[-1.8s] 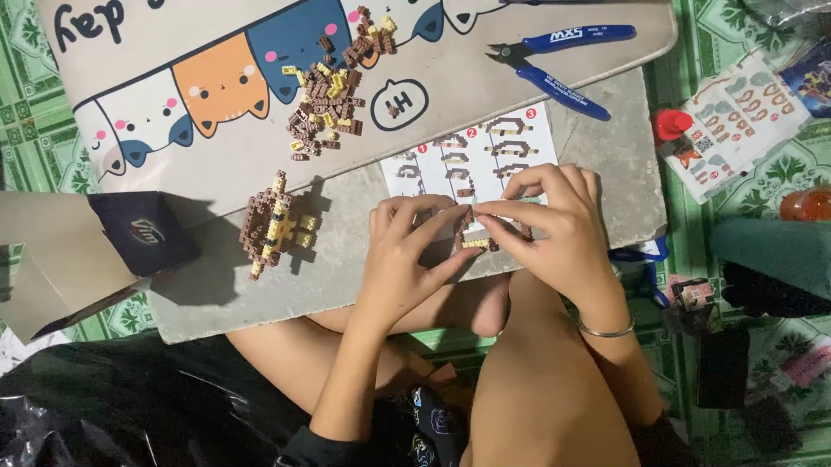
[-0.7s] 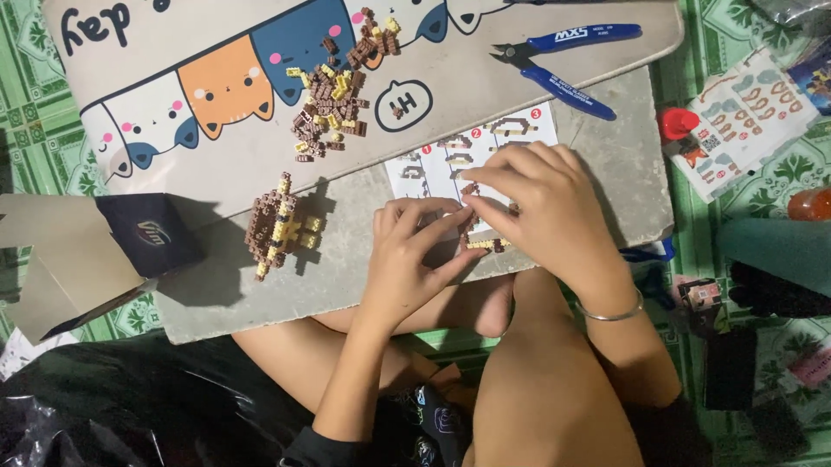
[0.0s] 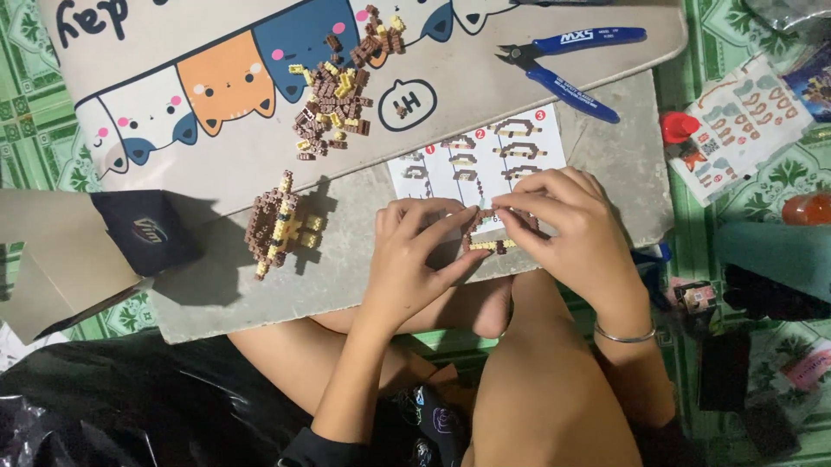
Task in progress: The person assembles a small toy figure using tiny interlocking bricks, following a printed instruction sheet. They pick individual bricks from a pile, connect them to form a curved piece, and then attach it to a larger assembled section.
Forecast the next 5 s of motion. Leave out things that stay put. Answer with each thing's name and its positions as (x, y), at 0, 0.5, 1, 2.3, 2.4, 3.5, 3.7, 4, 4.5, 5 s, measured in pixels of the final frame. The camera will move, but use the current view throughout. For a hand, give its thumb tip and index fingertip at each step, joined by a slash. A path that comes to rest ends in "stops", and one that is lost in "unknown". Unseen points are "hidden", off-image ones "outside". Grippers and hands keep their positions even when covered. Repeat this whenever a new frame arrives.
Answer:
curved brown and yellow brick piece: (488, 233) (488, 232) (488, 233) (505, 227) (505, 227) (535, 231) stops
left hand: (488, 256)/(477, 212) (487, 256)/(476, 213) (485, 254)/(475, 213) (426, 131)/(429, 123) (455, 161)/(457, 155) (512, 217)/(522, 204) (509, 216)/(520, 208) (507, 214)/(522, 203) (509, 213)/(522, 202) (518, 210)/(525, 202)
right hand: (503, 207)/(499, 203) (503, 213)/(499, 209) (502, 213)/(498, 209) (672, 352)/(663, 347) (712, 355)/(699, 346) (533, 238)/(536, 208) (532, 238)/(537, 210) (533, 236)/(537, 208) (533, 234)/(534, 205) (545, 272)/(549, 269)

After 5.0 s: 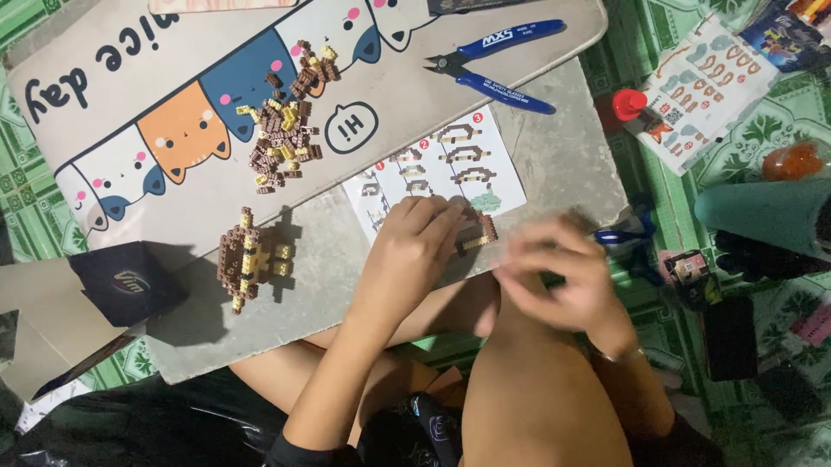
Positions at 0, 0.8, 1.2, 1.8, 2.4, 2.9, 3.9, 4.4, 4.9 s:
left hand: (458, 216)/(463, 208) (449, 235)/(461, 213) (423, 210)/(436, 195) (470, 227)/(468, 209) (474, 230)/(473, 207) (466, 229)/(470, 207) (463, 223)/(474, 210) (485, 262)/(464, 223) (468, 237)/(467, 221)
right hand: (498, 271)/(500, 268) (462, 298)/(480, 318) (517, 338)/(499, 345) (488, 246)/(492, 209) (491, 246)/(493, 211) (491, 244)/(493, 211) (491, 247)/(508, 229) (488, 241)/(475, 202) (488, 230)/(483, 209)

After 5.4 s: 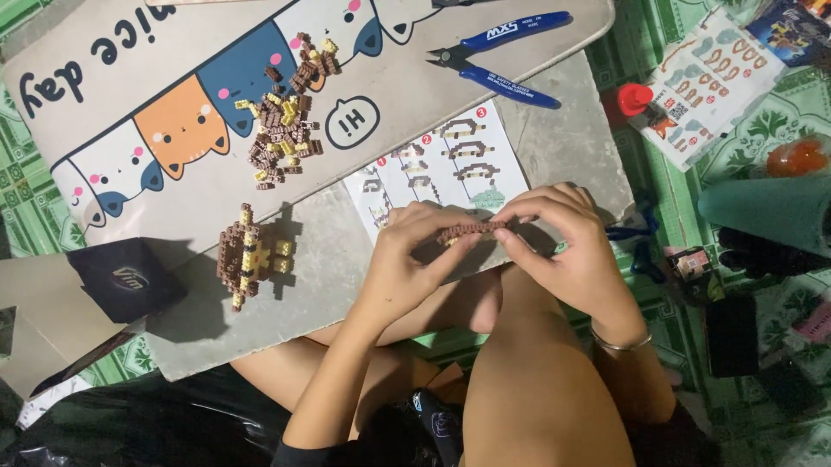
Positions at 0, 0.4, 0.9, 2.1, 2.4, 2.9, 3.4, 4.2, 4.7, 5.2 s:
curved brown and yellow brick piece: (474, 231) (474, 231) (472, 232) (463, 235) (468, 230) (478, 232) (459, 234) (444, 237) (452, 249) (468, 232)
left hand: (477, 241)/(478, 224) (485, 241)/(486, 222) (484, 239)/(489, 222) (487, 246)/(482, 226) (481, 241)/(480, 226) (469, 233)/(449, 192) (347, 231)/(345, 200) (406, 263)/(408, 213) (312, 220)/(307, 196) (313, 171)/(309, 160)
right hand: (499, 229)/(494, 219) (503, 234)/(495, 225) (508, 231)/(498, 225) (496, 227)/(490, 223) (498, 230)/(494, 224) (501, 218)/(501, 190) (463, 250)/(459, 216) (495, 308)/(475, 273) (458, 297)/(442, 237) (467, 277)/(456, 221)

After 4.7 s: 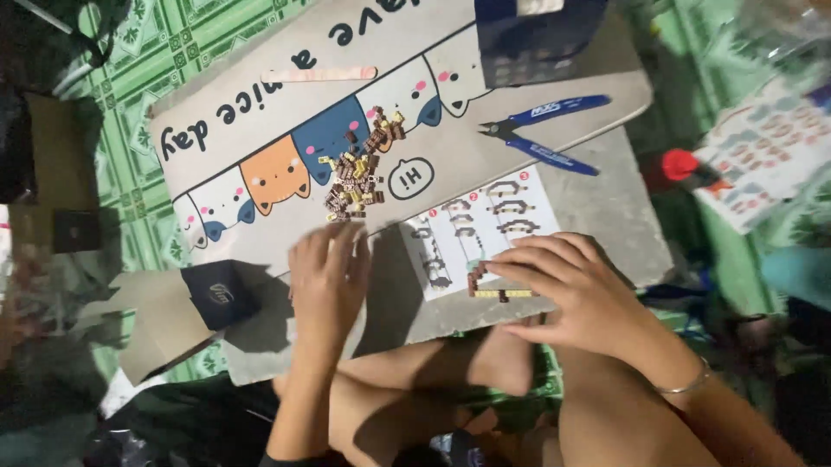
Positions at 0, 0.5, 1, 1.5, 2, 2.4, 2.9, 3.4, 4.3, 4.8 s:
curved brown and yellow brick piece: (500, 280) (516, 265) (522, 281) (510, 279) (502, 275) (503, 276) (500, 277) (501, 278) stops
small yellow brick: hidden (346, 214) (471, 273) (457, 267) (461, 270) (463, 277) (464, 279) stops
left hand: (363, 243)/(358, 222) (365, 196)/(361, 185) (467, 288)/(466, 271) (451, 281)/(450, 262) (455, 284)/(458, 264) (459, 291)/(460, 273) (459, 292)/(460, 274) (454, 292)/(459, 270) (323, 228)/(317, 217) (329, 209)/(324, 202)
right hand: (506, 327)/(490, 266) (515, 310)/(504, 250) (526, 307)/(510, 261) (518, 306)/(501, 257) (514, 303)/(498, 257) (508, 306)/(500, 260) (506, 301)/(497, 260) (505, 303)/(498, 262) stops

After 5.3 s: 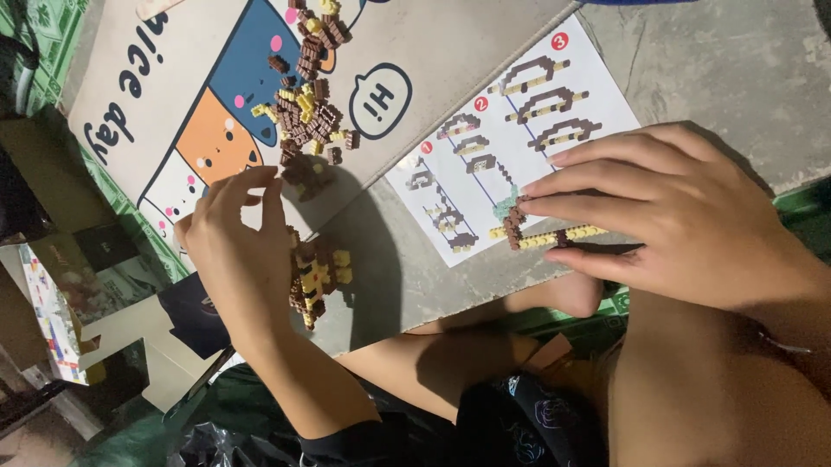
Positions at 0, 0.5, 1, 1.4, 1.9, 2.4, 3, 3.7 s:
left hand: (283, 186)/(275, 178) (283, 174)/(279, 164) (284, 169)/(277, 158) (288, 150)/(282, 140) (364, 212)/(346, 186) (464, 240)/(462, 213) (482, 256)/(474, 235) (479, 256)/(478, 226)

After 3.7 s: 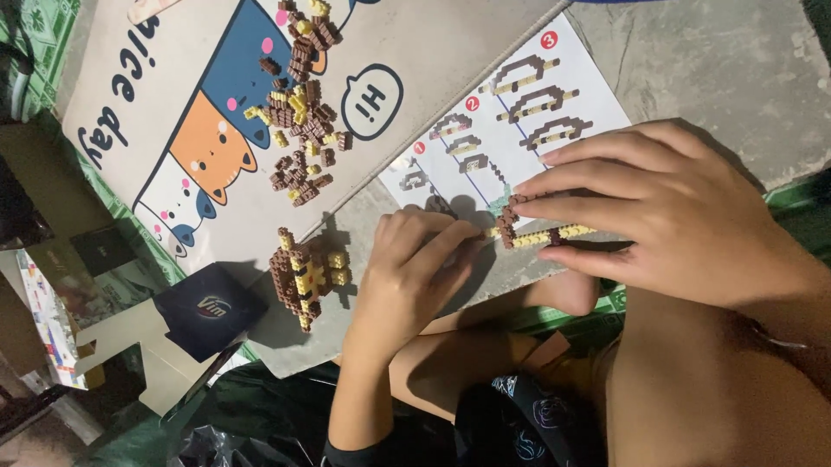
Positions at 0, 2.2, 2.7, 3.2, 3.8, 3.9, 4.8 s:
curved brown and yellow brick piece: (548, 223) (562, 222) (562, 222) (562, 222) (570, 217) (570, 218) (699, 218)
larger brown and yellow brick figure: (304, 276) (304, 276) (304, 276) (304, 276) (333, 266) (339, 264) (522, 257)
small yellow brick: (493, 232) (493, 232) (493, 232) (493, 232) (499, 232) (500, 231) (627, 260)
tiny brown brick: hidden (482, 239) (482, 239) (482, 239) (484, 236) (488, 235) (606, 270)
left hand: (474, 256)/(473, 226) (478, 402)/(458, 387) unknown
right hand: (552, 248)/(524, 213) (620, 253)/(589, 173) (627, 235)/(594, 159) (599, 255)/(571, 177) (601, 247)/(571, 182) (599, 248)/(571, 179) (723, 245)/(709, 151)

